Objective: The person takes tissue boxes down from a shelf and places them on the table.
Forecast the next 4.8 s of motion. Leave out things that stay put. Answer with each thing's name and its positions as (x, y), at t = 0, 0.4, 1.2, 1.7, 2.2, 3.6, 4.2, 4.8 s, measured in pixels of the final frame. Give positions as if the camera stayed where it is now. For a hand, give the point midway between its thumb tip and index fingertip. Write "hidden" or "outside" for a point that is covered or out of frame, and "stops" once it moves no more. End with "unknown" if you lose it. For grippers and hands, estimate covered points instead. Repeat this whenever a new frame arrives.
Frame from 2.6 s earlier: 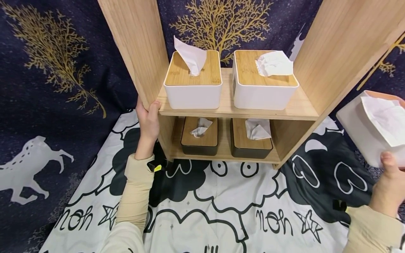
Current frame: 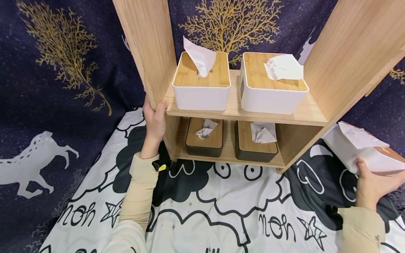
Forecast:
white tissue box with orange-brown lid: (363, 149) (361, 150) (361, 150) (359, 148) (358, 147) (356, 147) stops
right hand: (385, 162) (383, 159) (386, 160) (384, 158) (381, 155) (377, 157) (374, 160) (372, 162)

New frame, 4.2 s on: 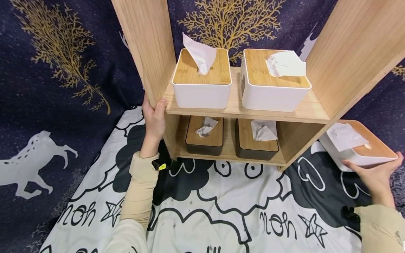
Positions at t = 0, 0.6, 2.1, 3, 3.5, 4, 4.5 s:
right hand: (375, 157) (373, 159) (371, 162) (378, 164) (378, 159) (367, 152) (366, 147)

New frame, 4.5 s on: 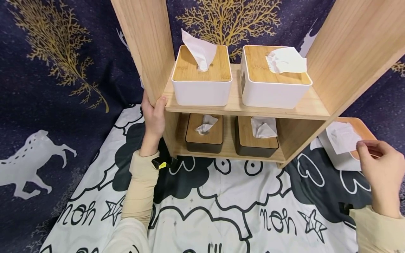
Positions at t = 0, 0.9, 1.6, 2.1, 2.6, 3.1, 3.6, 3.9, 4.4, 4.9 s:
right hand: (365, 143) (368, 134) (345, 140) (331, 141) (324, 140) (320, 138) (308, 133) (303, 130) (300, 119) (293, 113)

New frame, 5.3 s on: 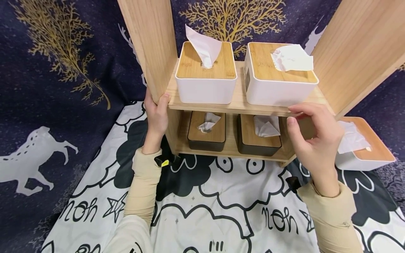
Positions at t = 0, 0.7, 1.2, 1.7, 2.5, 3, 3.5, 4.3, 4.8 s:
right hand: (295, 110) (289, 91) (287, 83) (280, 86) (269, 85) (268, 81) stops

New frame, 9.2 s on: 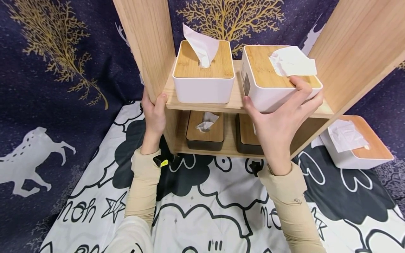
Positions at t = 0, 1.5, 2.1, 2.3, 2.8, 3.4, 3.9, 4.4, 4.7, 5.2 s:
white tissue box with bamboo lid: (280, 79) (282, 81) (283, 82) (283, 82) (283, 82) (284, 83) (285, 84) (286, 85) stops
right hand: (268, 88) (270, 90) (272, 91) (273, 91) (273, 91) (274, 93) (274, 93) (275, 95) stops

